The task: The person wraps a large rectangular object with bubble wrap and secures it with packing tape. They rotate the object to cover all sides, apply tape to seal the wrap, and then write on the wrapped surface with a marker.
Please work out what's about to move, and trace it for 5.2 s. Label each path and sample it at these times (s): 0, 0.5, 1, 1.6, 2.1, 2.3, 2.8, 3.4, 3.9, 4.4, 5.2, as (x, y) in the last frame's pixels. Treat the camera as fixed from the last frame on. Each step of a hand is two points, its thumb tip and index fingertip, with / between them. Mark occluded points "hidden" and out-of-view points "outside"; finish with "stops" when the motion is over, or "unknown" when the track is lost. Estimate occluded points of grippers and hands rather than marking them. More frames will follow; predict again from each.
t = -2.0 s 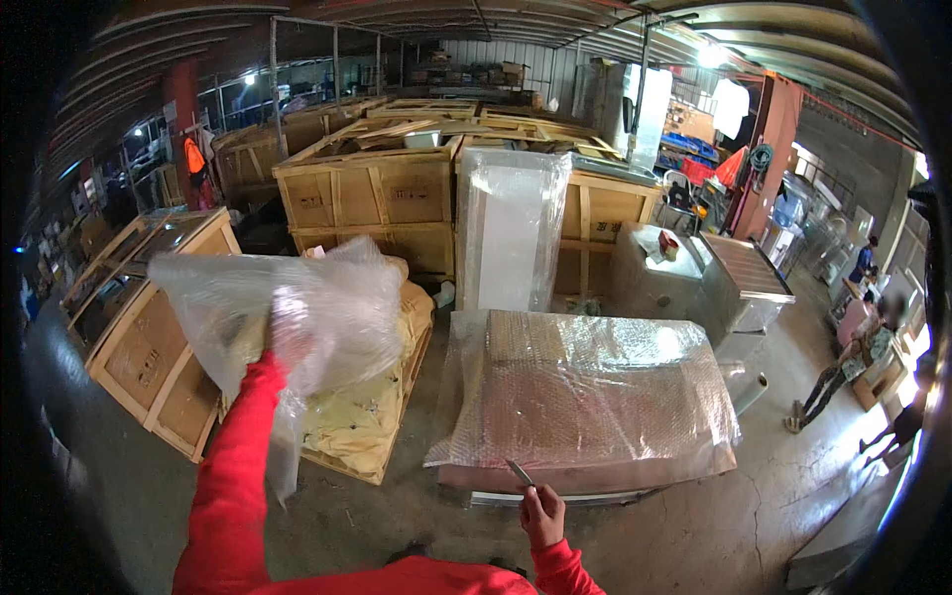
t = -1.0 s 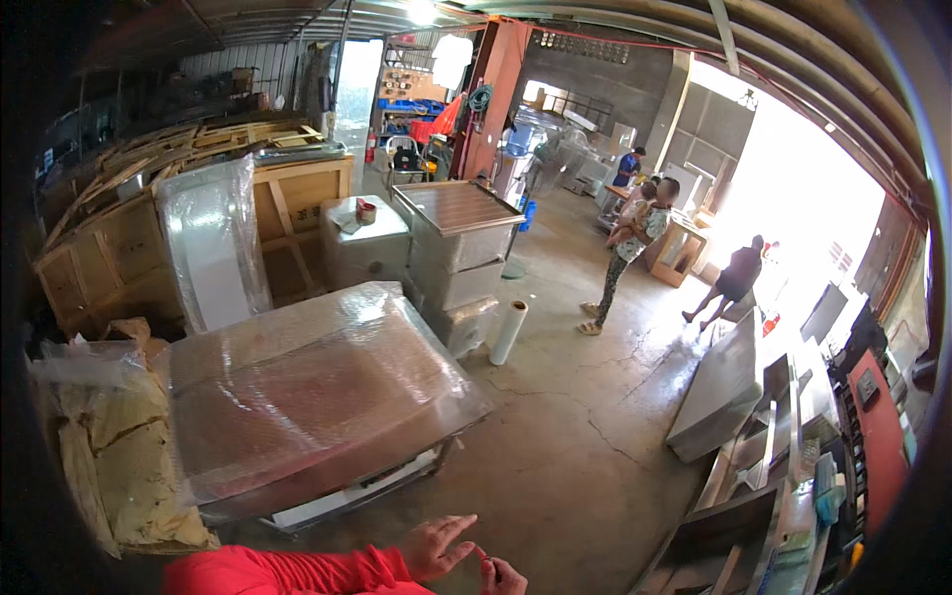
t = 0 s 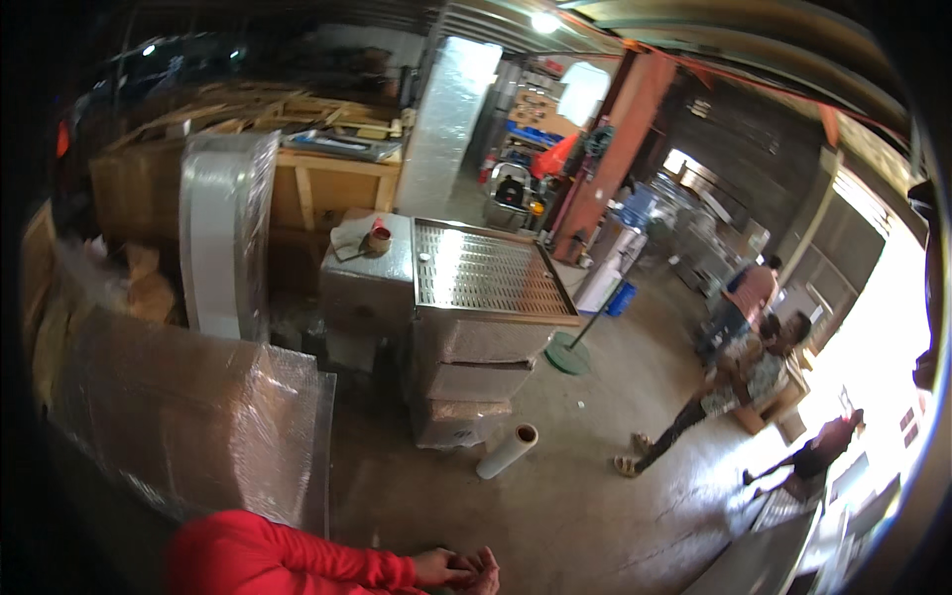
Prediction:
red packing tape dispenser: (378, 238) (378, 238) (396, 248) (392, 244) (436, 411) (420, 467) (315, 500) (171, 566) (216, 544) (230, 559) outside
small cutting knife: (464, 562) (387, 393) hidden hidden hidden hidden hidden (192, 531) (248, 477) hidden hidden
large bubble wrap sheet: (193, 424) (193, 424) (193, 424) (193, 424) (193, 424) (193, 424) (190, 416) (158, 413) (190, 420) (209, 425) (254, 420)
left hand: (468, 565)/(468, 570) (405, 387)/(398, 401) (393, 250)/(376, 253) (384, 257)/(381, 262) (424, 419)/(419, 430) (403, 492)/(400, 507) (262, 538)/(259, 557) (204, 550)/(204, 556) (248, 479)/(245, 473) (232, 546)/(242, 543) (235, 540)/(244, 533)
right hand: (493, 568)/(484, 551) (509, 430)/(500, 433) (468, 418)/(472, 426) (455, 422)/(458, 429) (424, 422)/(417, 415) (423, 470)/(417, 455) (343, 509)/(355, 471) (185, 591)/(198, 566) (219, 559)/(247, 547) (235, 562)/(252, 556) (206, 570)/(228, 571)

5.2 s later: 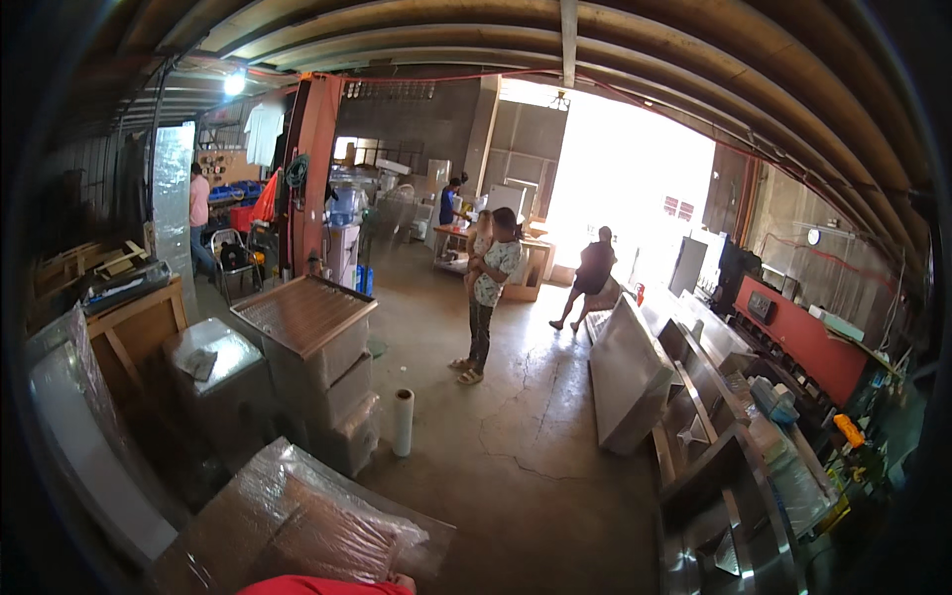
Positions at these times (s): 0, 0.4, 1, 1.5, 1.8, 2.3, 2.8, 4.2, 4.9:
large bubble wrap sheet: (297, 528) (297, 528) (269, 586) outside outside outside outside outside outside

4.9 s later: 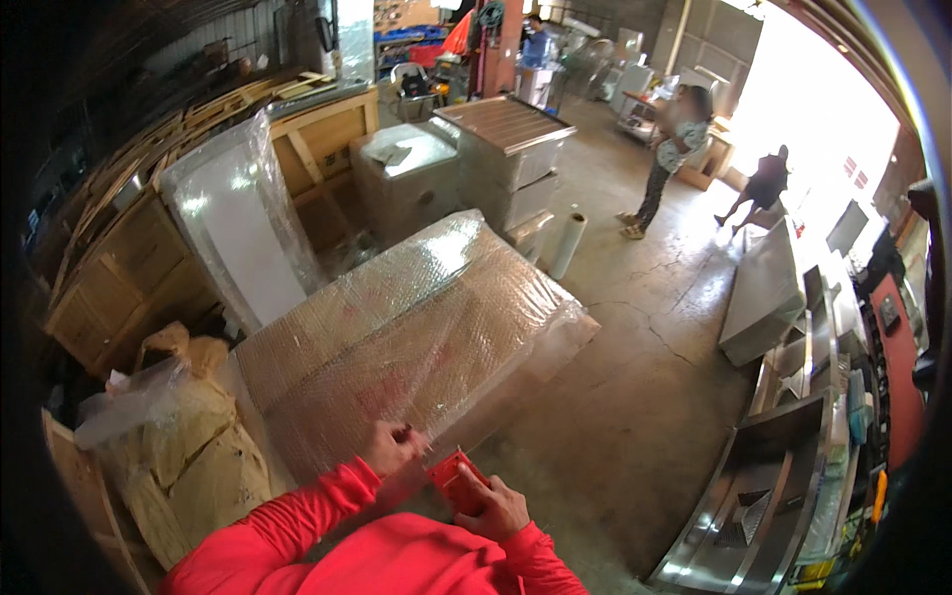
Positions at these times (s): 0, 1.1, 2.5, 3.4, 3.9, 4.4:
red packing tape dispenser: (458, 483) (449, 490) (529, 414) (624, 392) (641, 296) (578, 206)
small cutting knife: (402, 434) hidden hidden hidden (590, 331) (551, 235)
large bubble wrap sheet: (409, 350) (405, 350) (438, 330) stops
left hand: (419, 437)/(414, 445) (412, 486)/(414, 476) (501, 363)/(503, 356) (546, 407)/(540, 405) (602, 325)/(591, 334) (559, 229)/(554, 237)
right hand: (457, 515)/(462, 466) (450, 506)/(453, 479) (533, 438)/(527, 402) (620, 402)/(626, 384) (643, 306)/(637, 288) (587, 215)/(574, 196)

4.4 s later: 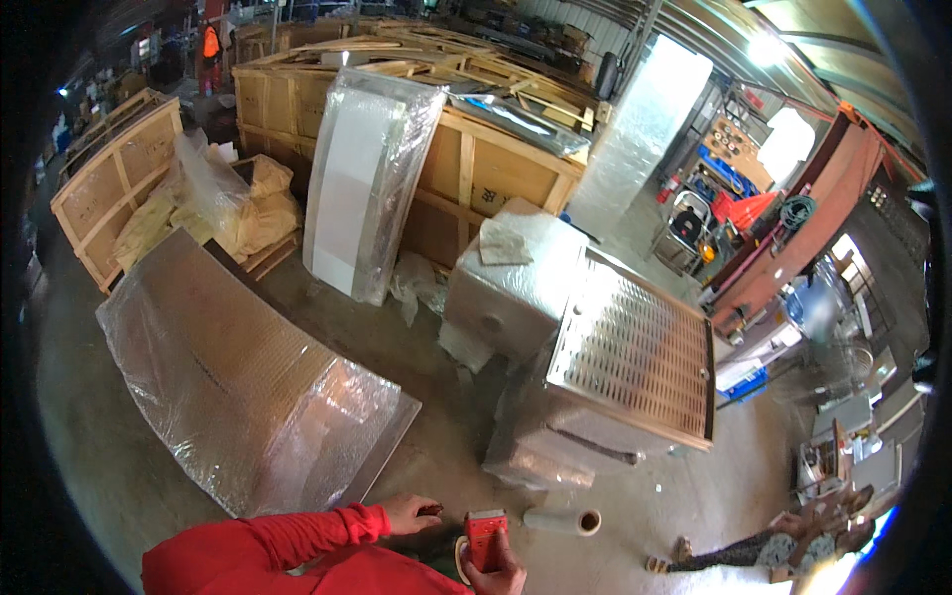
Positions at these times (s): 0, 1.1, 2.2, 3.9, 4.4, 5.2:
red packing tape dispenser: (483, 541) (521, 252) (418, 247) (331, 392) (243, 449) (250, 447)
small cutting knife: (430, 510) (508, 124) hidden hidden hidden hidden
large bubble wrap sheet: (238, 387) (238, 387) (238, 387) (242, 432) (248, 461) (255, 438)
left hand: (440, 520)/(434, 515) (522, 131)/(517, 134) (298, 387)/(264, 399) (299, 568)/(301, 565) outside (347, 580)/(345, 578)
right hand: (466, 559)/(506, 528) (508, 279)/(535, 264) (430, 270)/(408, 237) (334, 394)/(322, 360) (281, 448)/(249, 449) (400, 496)/(393, 479)

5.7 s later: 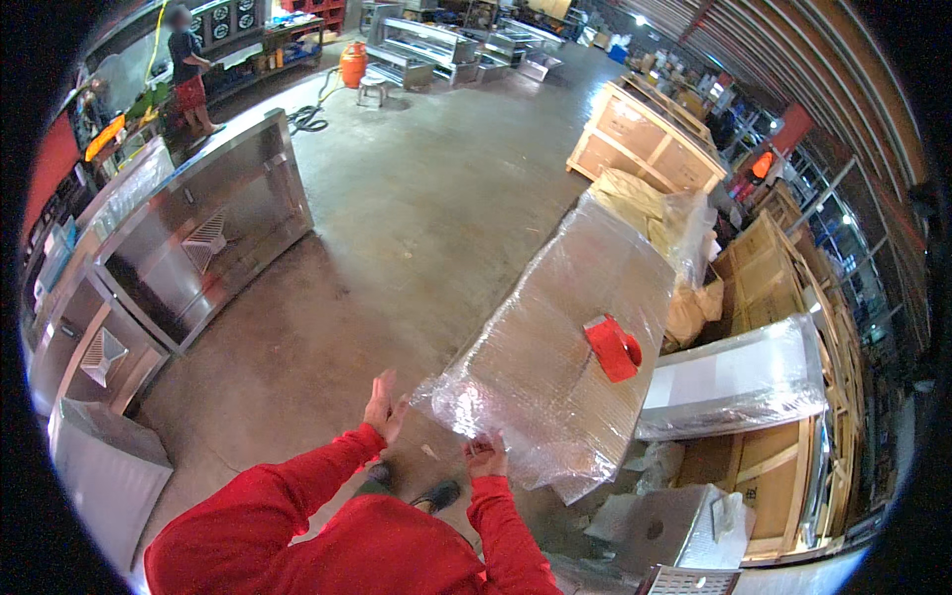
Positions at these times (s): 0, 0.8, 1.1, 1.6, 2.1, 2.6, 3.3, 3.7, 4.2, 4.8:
left hand: (406, 395)/(399, 377) (458, 407)/(466, 404) (451, 405)/(455, 407) (448, 407)/(449, 397) (432, 432)/(432, 418) (456, 456)/(460, 437) (461, 422)/(464, 410) (464, 405)/(457, 407) (452, 423)/(448, 424) (450, 414)/(447, 414)
right hand: (495, 433)/(485, 429) (479, 443)/(481, 446) (480, 421)/(477, 424) (471, 416)/(469, 419) (460, 437)/(456, 442) (462, 440)/(455, 442) (461, 446)/(459, 440) (462, 438)/(468, 431) (469, 419)/(466, 426) (464, 411)/(482, 422)

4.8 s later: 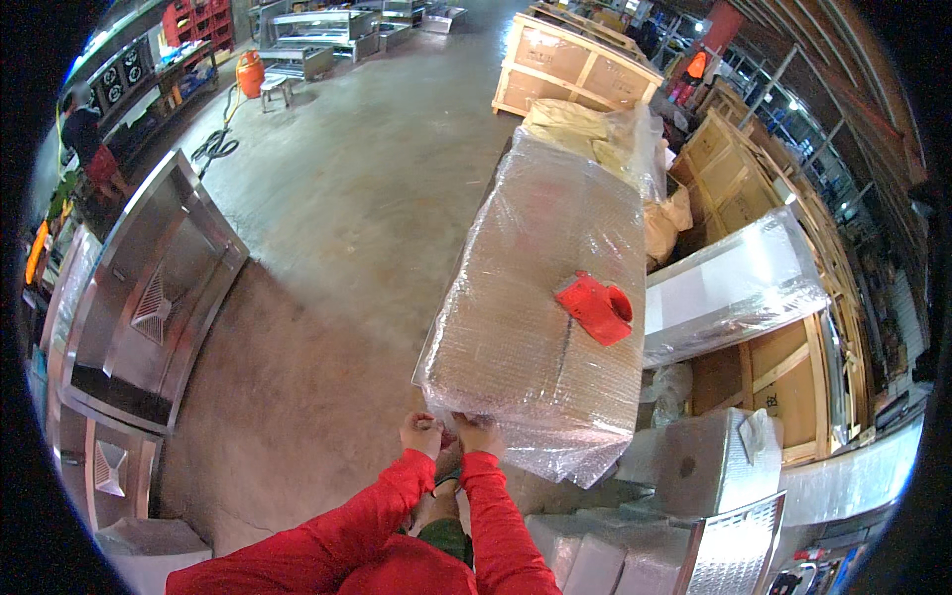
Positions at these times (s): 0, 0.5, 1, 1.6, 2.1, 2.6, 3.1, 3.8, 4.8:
left hand: (437, 420)/(434, 421) (435, 414)/(439, 412) (432, 408)/(445, 411) (428, 467)/(430, 461) (434, 468)/(438, 456) (445, 432)/(449, 425) (440, 425)/(439, 422) (419, 423)/(417, 415) (415, 406)/(406, 397)
right hand: (451, 414)/(474, 419) (450, 426)/(473, 422) (450, 436)/(456, 424) (437, 435)/(455, 428) (445, 432)/(460, 425) (453, 453)/(453, 447) (447, 451)/(448, 446) (411, 429)/(427, 420) (590, 346)/(618, 330)

